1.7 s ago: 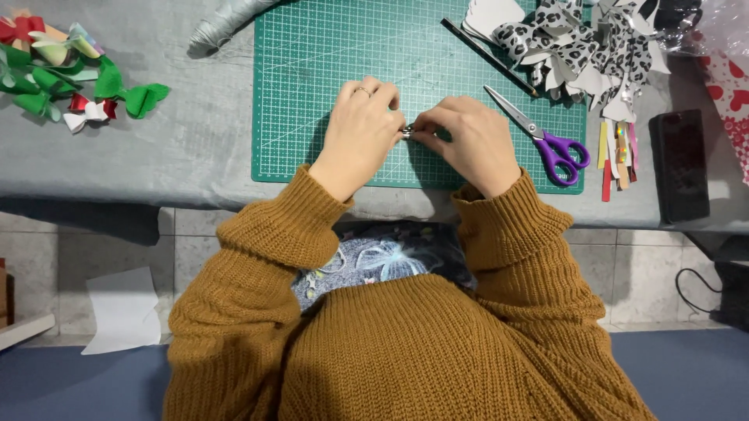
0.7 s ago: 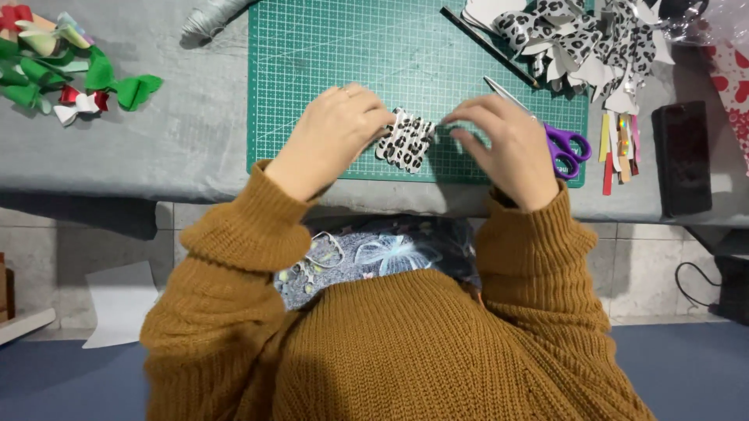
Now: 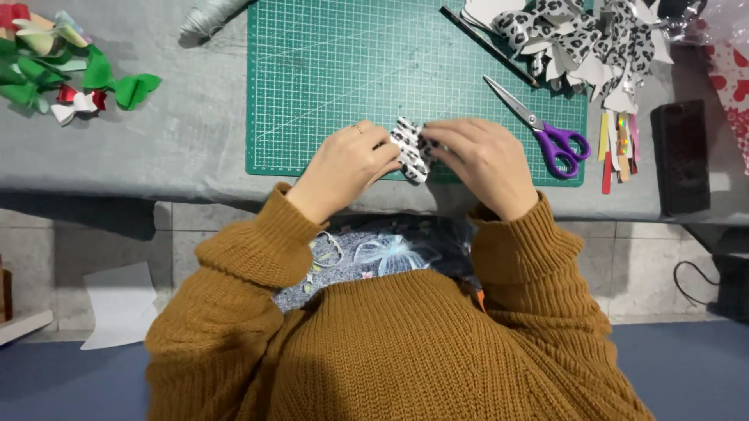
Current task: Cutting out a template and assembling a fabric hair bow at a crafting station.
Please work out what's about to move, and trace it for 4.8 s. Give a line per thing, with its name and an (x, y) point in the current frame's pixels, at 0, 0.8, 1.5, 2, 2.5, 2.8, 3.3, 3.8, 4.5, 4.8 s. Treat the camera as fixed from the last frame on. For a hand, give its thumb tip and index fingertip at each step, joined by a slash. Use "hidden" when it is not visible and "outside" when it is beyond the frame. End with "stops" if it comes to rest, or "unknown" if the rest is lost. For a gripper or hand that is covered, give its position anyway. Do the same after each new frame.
leopard-print fabric bow with white back: (411, 150) (411, 132) (415, 132) (413, 132) (414, 130) (414, 132) (414, 133) (414, 133) (413, 135) (420, 136)
left hand: (399, 168)/(390, 156) (388, 159)/(394, 154) (405, 151)/(402, 142) (404, 149)/(399, 144) (404, 143)/(400, 141) (405, 141)/(403, 130) (405, 136)/(399, 137) (406, 137)/(403, 124) (413, 145)/(407, 131) (399, 136)/(401, 133)
right hand: (432, 152)/(427, 134) (424, 158)/(427, 151) (426, 153)/(429, 140) (425, 150)/(429, 140) (426, 144)/(430, 137) (427, 146)/(428, 129) (426, 142)/(430, 136) (424, 143)/(426, 127) stops

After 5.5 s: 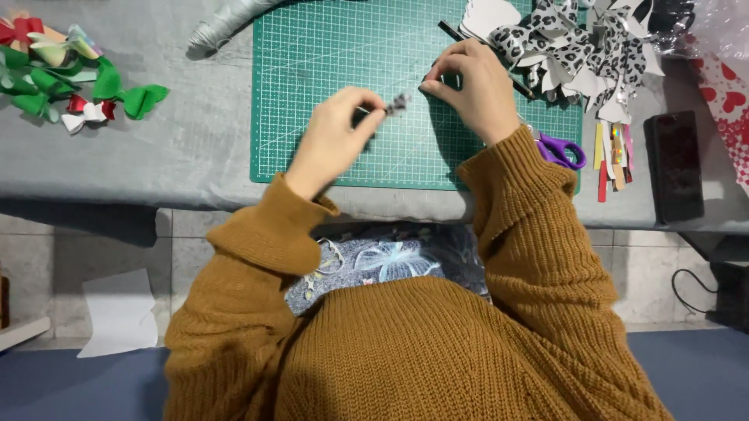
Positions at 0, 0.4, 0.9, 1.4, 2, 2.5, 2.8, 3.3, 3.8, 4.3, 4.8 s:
leopard-print fabric bow with white back: (396, 106) (420, 77) (410, 68) (401, 54) (439, 72) (438, 75) (438, 75) (446, 113) (448, 123) (442, 129) (434, 128)
left hand: (381, 115)/(380, 105) (414, 80)/(423, 77) (405, 76)/(416, 76) (395, 67)/(398, 61) (419, 80)/(418, 70) (419, 82)/(416, 72) (418, 80)/(415, 74) (414, 108)/(426, 100) (418, 118)/(427, 107) (413, 124)/(422, 112) (404, 122)/(410, 113)
right hand: (425, 88)/(437, 81) (436, 80)/(444, 68) (558, 90)/(540, 82) (554, 135)/(552, 135) (455, 113)/(486, 54) (437, 90)/(444, 87) (432, 98)/(444, 101) (457, 63)/(464, 59) (452, 86)/(462, 79) (446, 87)/(455, 80) (445, 86)/(441, 87)

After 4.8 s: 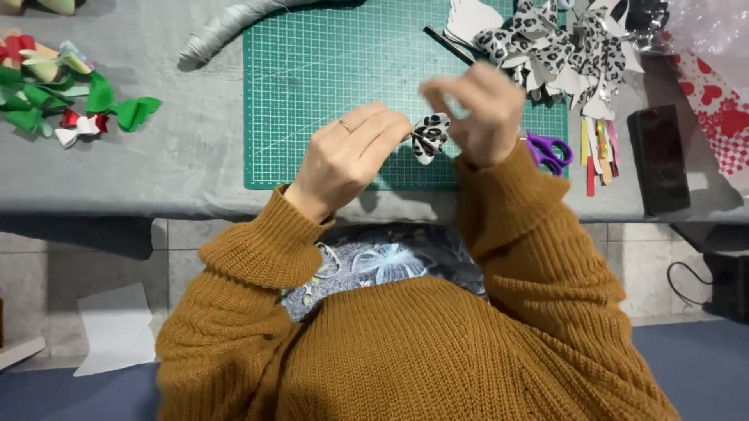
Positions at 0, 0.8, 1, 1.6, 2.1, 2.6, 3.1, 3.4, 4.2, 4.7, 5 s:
leopard-print fabric bow with white back: (426, 137) (428, 143) (431, 144) (436, 147) (413, 107) (407, 100) (408, 95) (422, 141) (404, 158) stops
left hand: (397, 131)/(402, 123) (402, 138)/(405, 130) (411, 140)/(411, 128) (419, 141)/(416, 133) (396, 114)/(393, 105) (393, 108)/(397, 96) (396, 103)/(399, 96) (405, 144)/(407, 134) (387, 160)/(394, 155) (403, 153)/(395, 154) (407, 150)/(403, 148)
right hand: (436, 96)/(432, 97) (431, 112)/(436, 109) (451, 129)/(437, 116) (439, 122)/(445, 119) (424, 158)/(429, 157) (400, 142)/(425, 85) (416, 116)/(424, 113) (428, 133)/(426, 126) (414, 163)/(419, 156) (411, 174)/(412, 167) (416, 158)/(418, 153)

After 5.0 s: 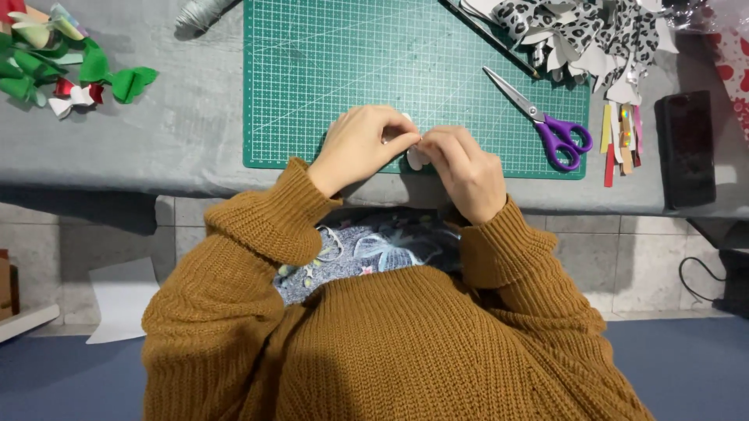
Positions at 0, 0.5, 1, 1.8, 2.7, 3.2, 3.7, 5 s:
left hand: (416, 138)/(411, 135) (413, 137)/(408, 135) (407, 136)/(404, 133) (407, 135)/(404, 134) (410, 135)/(401, 132) (401, 129)/(389, 130) (401, 128)/(388, 132) (411, 140)/(406, 135)
right hand: (425, 146)/(428, 142) (433, 127)/(441, 109) (416, 141)/(432, 121) (420, 139)/(423, 130) (416, 148)/(430, 138) (424, 157)/(434, 151) (417, 160)/(423, 154) (412, 147)/(430, 122)

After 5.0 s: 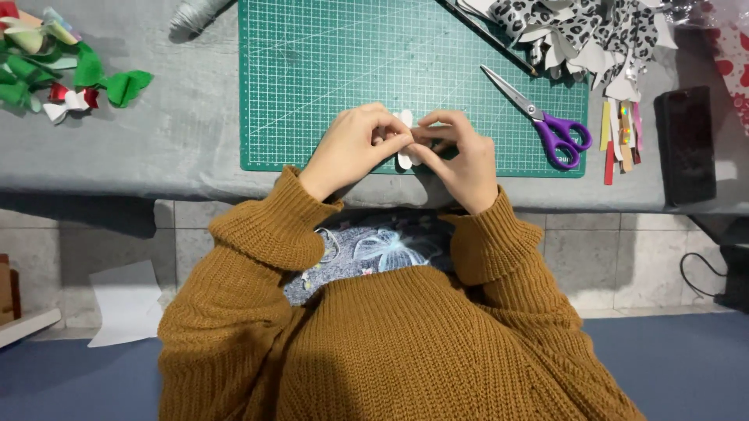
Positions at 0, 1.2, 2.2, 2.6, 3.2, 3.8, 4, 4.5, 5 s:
purple-handled scissors: (540, 118) (540, 118) (540, 118) (540, 118) (540, 118) (542, 120) (538, 121) (495, 166) (492, 164)
left hand: (409, 141)/(404, 136) (409, 136)/(404, 135) (406, 131)/(399, 131) (396, 129)/(387, 129) (409, 143)/(414, 133) (416, 136)/(410, 131) stops
right hand: (411, 147)/(429, 122) (420, 141)/(421, 134) (419, 149)/(428, 142) (422, 155)/(432, 150) (423, 146)/(430, 137) (565, 149)/(568, 124) (566, 149)/(560, 116) (493, 201)/(517, 165) (489, 202)/(515, 164)

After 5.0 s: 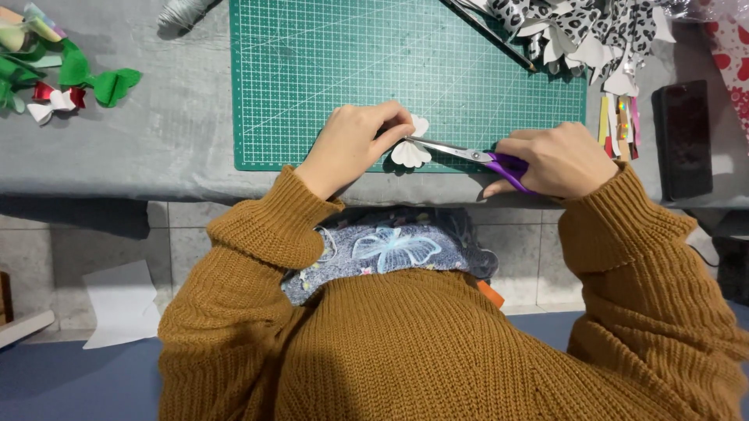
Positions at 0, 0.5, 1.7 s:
purple-handled scissors: (489, 158) (524, 126) (527, 126)
left hand: (412, 128)/(406, 124) (408, 124)/(408, 124) (408, 102)/(409, 105)
right hand: (487, 196)/(512, 158) (519, 167)/(533, 133) (524, 208)/(527, 194)

